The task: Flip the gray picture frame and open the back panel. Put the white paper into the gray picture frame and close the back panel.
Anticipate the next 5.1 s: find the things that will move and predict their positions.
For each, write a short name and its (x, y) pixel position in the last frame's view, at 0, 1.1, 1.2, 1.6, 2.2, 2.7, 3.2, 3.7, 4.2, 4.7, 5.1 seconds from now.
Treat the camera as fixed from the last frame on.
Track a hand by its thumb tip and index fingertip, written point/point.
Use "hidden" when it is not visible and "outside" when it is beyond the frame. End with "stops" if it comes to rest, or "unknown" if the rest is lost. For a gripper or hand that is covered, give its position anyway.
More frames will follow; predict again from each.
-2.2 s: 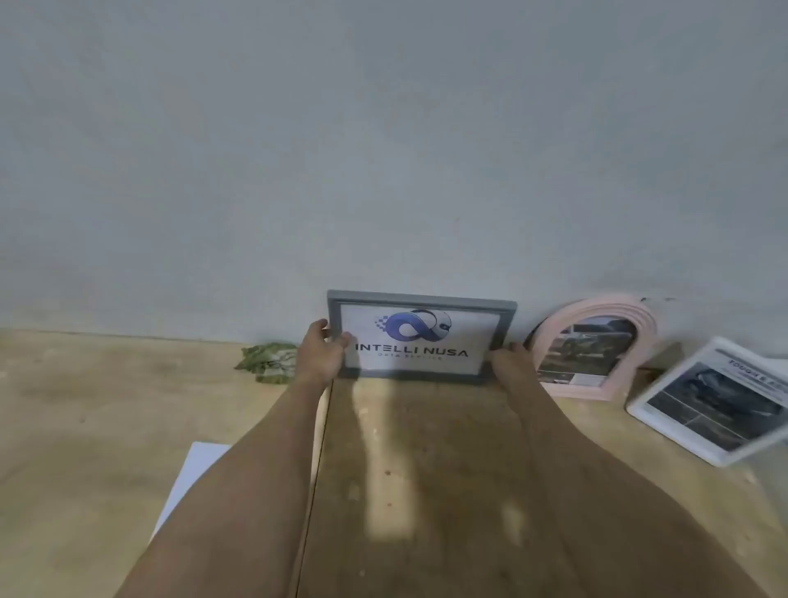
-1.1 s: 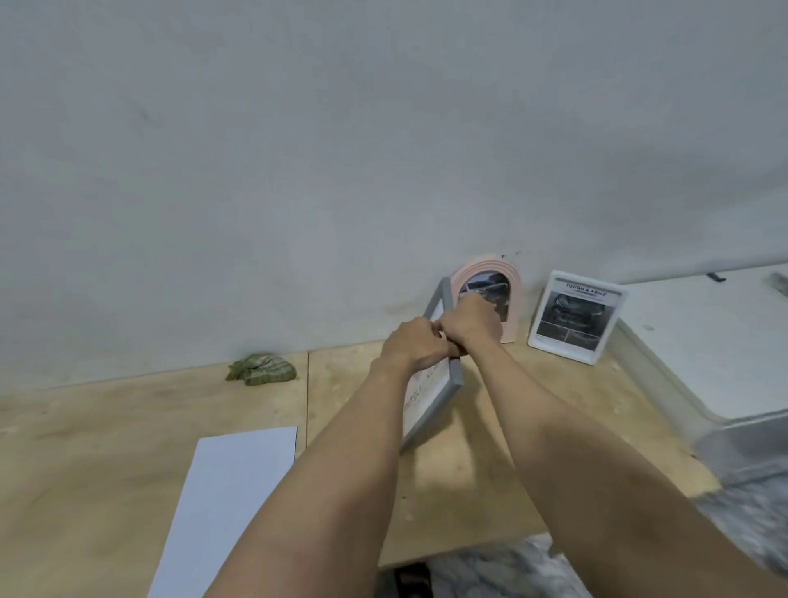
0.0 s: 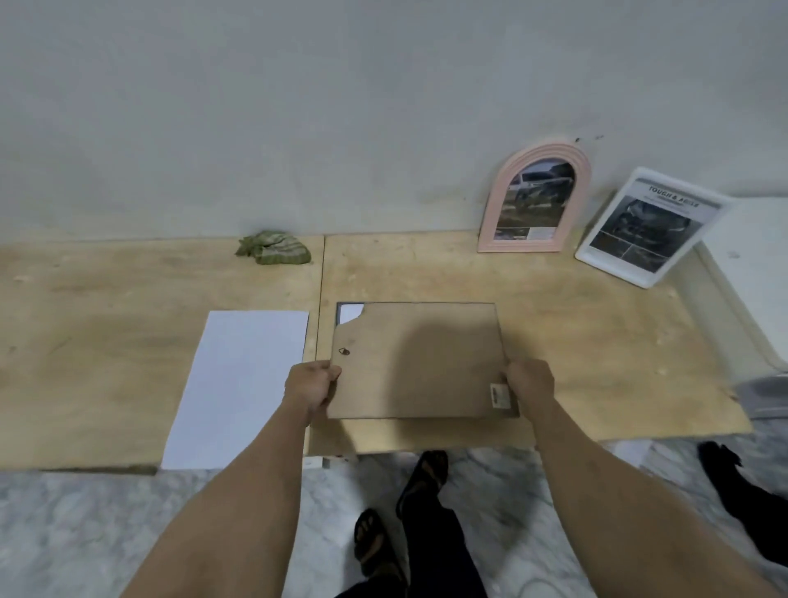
gray picture frame: (419, 360) (408, 385) stops
brown back panel: (419, 360) (424, 380) (423, 379) (423, 376) (506, 347) (593, 375) (595, 379) (602, 379) stops
left hand: (335, 371)/(343, 373) (378, 317)/(359, 330) (372, 318)/(359, 329) (369, 314)/(365, 330) (416, 324)/(418, 324) (519, 361)/(522, 357) (514, 351)/(513, 356) (393, 365)/(380, 365) (358, 368)/(355, 376) (357, 369)/(349, 373) (365, 370)/(354, 376)
right hand: (513, 368)/(507, 377) (475, 433)/(506, 376) (474, 434)/(507, 374) (477, 430)/(508, 378) (597, 341)/(593, 346) (684, 367)/(676, 370) (695, 373)/(683, 370) (518, 367)/(514, 367) (486, 375)/(490, 366) (486, 376)/(491, 367) (488, 385)/(491, 368)

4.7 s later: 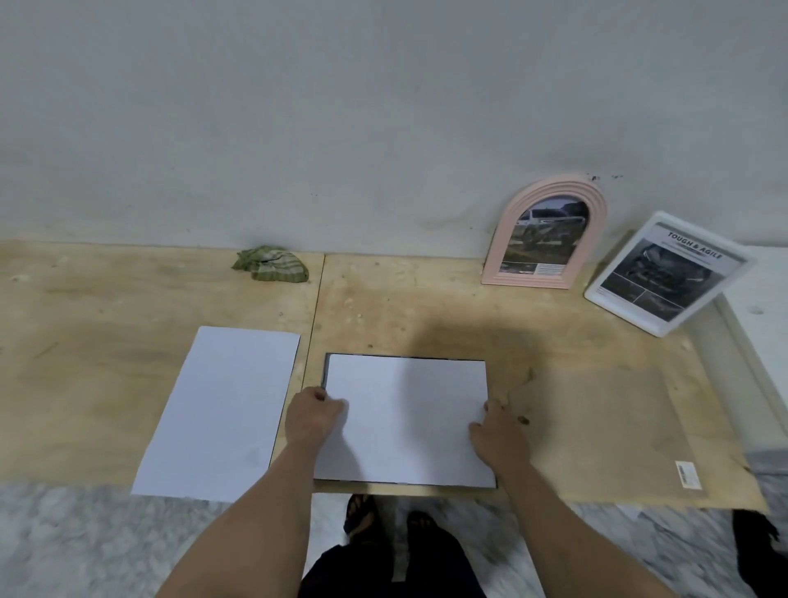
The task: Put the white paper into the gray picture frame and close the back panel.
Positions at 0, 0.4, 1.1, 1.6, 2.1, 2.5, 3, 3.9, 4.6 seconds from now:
white paper with light logo print: (405, 419) (410, 420) (301, 388) (125, 390) (107, 389) stops
white paper with dark logo print: (222, 412) (222, 412) (222, 412) (222, 412) (222, 412) (226, 409) (210, 422) (361, 381) (407, 423)
left hand: (342, 403)/(333, 406) (350, 405)/(338, 412) (231, 430)/(234, 430) (54, 478)/(52, 480) (33, 474)/(24, 479) (157, 480)/(157, 496) (113, 509)/(105, 512) (264, 382)/(261, 386) (318, 398)/(328, 400)
right hand: (478, 422)/(484, 410) (479, 431)/(485, 411) (382, 359)/(388, 363) (178, 327)/(171, 316) (148, 318)/(153, 297) (232, 344)/(243, 321) (237, 343)/(243, 338) (444, 381)/(443, 379) (495, 432)/(492, 421)

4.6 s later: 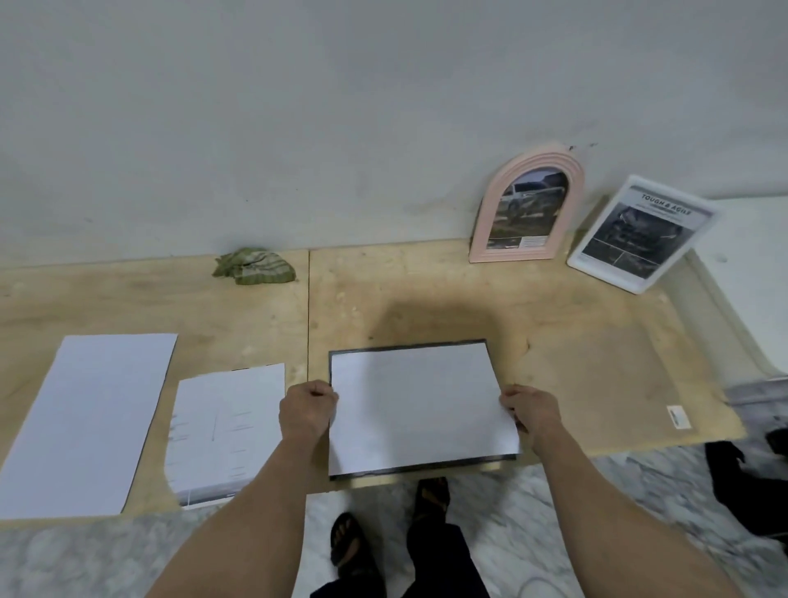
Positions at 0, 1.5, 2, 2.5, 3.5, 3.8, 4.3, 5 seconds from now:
gray picture frame: (420, 408) (420, 408) (420, 408) (420, 408) (420, 408) (420, 408) (412, 404) (411, 384)
brown back panel: (603, 388) (603, 388) (608, 390) (533, 345) (422, 413) (418, 405) (416, 405) (412, 387)
left hand: (329, 397)/(340, 397) (543, 406)/(539, 406) (534, 389)/(531, 401) (446, 370)/(457, 367) (334, 435)/(338, 428) (334, 432)/(332, 424) (333, 426)/(334, 423) (334, 418)/(339, 403)
right hand: (506, 405)/(502, 394) (635, 392)/(632, 389) (684, 392)/(687, 399) (617, 362)/(606, 363) (514, 423)/(509, 430) (506, 412)/(499, 414) (493, 394)/(495, 402) (481, 403)/(480, 387)

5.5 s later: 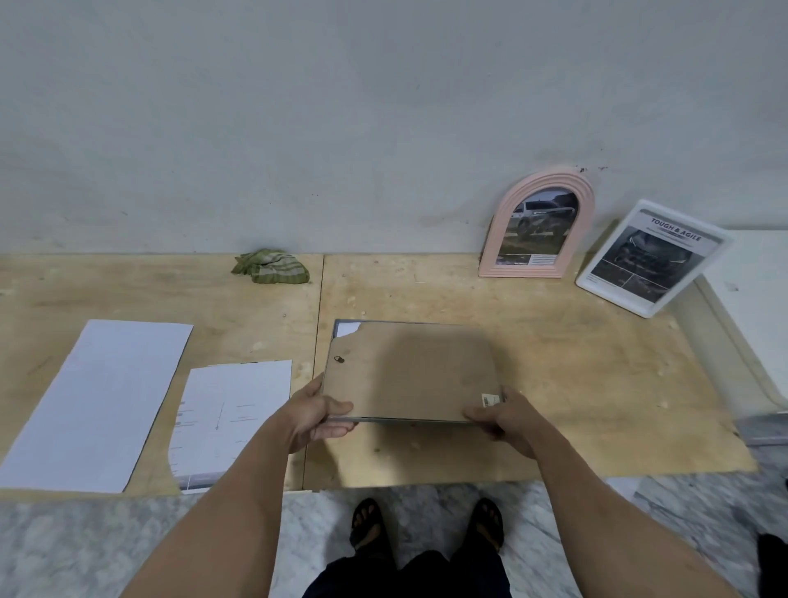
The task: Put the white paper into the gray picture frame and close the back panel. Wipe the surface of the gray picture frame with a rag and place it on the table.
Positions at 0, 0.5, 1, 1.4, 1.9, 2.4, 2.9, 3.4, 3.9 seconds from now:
gray picture frame: (411, 372) (413, 367) (447, 210) (407, 289) (338, 356) (279, 382) (260, 314) (210, 343) (223, 335)
white paper with dark logo print: hidden hidden hidden (403, 285) (337, 353) (282, 379) (264, 316) (213, 348) (226, 340)
green rag: (271, 266) (271, 266) (271, 266) (271, 266) (271, 266) (271, 266) (271, 266) (252, 262) (285, 235)
left hand: (352, 409)/(347, 382) (351, 405)/(341, 378) (477, 206)/(460, 249) (332, 317)/(336, 308) (219, 382)/(230, 382) (138, 387)/(153, 384) (157, 314)/(169, 323) (114, 352)/(124, 351) (129, 347)/(139, 345)
right hand: (460, 415)/(474, 395) (492, 382)/(489, 391) (468, 262)/(471, 260) (479, 257)/(505, 239) (438, 275)/(439, 319) (354, 287)/(349, 302) (308, 229)/(310, 258) (278, 270)/(260, 250) (290, 234)/(286, 232)

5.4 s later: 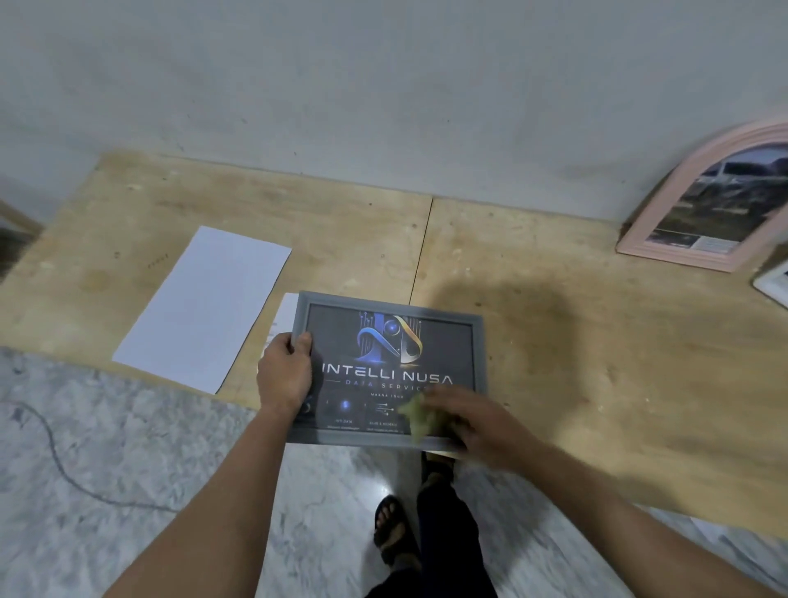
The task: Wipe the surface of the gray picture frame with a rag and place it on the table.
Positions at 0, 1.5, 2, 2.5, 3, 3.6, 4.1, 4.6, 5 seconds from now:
gray picture frame: (388, 370) (400, 379) (419, 387) (423, 393) (429, 392) (419, 392) (423, 390) (405, 404) (399, 407)
white paper with dark logo print: (388, 370) (397, 380) (419, 387) (423, 393) (431, 389) (419, 392) (423, 390) (408, 399) (398, 401)
green rag: (425, 415) (358, 296) (340, 451) (382, 403) (334, 342) (469, 378) (387, 463) (331, 355) (368, 445)
left hand: (302, 329)/(307, 350) (311, 339)/(311, 369) (317, 333)/(322, 366) (324, 351)/(328, 379) (336, 360)/(346, 353) (334, 365)/(339, 360) (329, 372)/(332, 367) (310, 381)/(319, 380) (303, 387)/(306, 398)
right hand: (459, 418)/(421, 394) (378, 316)/(360, 286) (358, 448)/(327, 443) (365, 421)/(337, 407) (360, 361)/(326, 342) (504, 407)/(470, 384) (375, 480)/(335, 463) (353, 376)/(318, 366) (370, 427)/(339, 429)

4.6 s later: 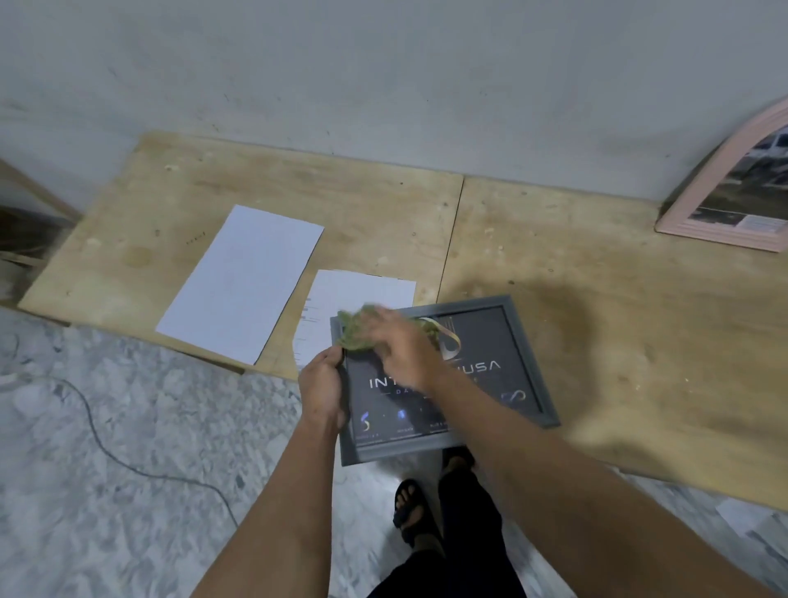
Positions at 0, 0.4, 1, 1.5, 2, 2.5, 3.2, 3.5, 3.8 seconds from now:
gray picture frame: (440, 377) (434, 380) (432, 371) (432, 371) (431, 376) (432, 377) (430, 364) stops
white paper with dark logo print: (443, 372) (434, 374) (432, 371) (432, 371) (431, 376) (432, 377) (433, 363) stops
green rag: (367, 328) (408, 413) (425, 407) (455, 399) (486, 349) (383, 432) (372, 354) (390, 385) (400, 348)
left hand: (347, 353)/(355, 353) (340, 359)/(344, 369) (337, 340)/(348, 355) (339, 336)/(348, 345) (337, 341)/(348, 354) (336, 342)/(348, 352) (336, 336)/(347, 344) (340, 334)/(351, 338) (342, 328)/(353, 332)
right hand: (389, 349)/(354, 339) (408, 397)/(378, 397) (442, 411)/(420, 410) (474, 415)/(448, 403) (505, 373)/(481, 358) (415, 432)/(382, 417) (369, 372)/(345, 377) (406, 388)/(384, 375) (421, 360)/(400, 351)

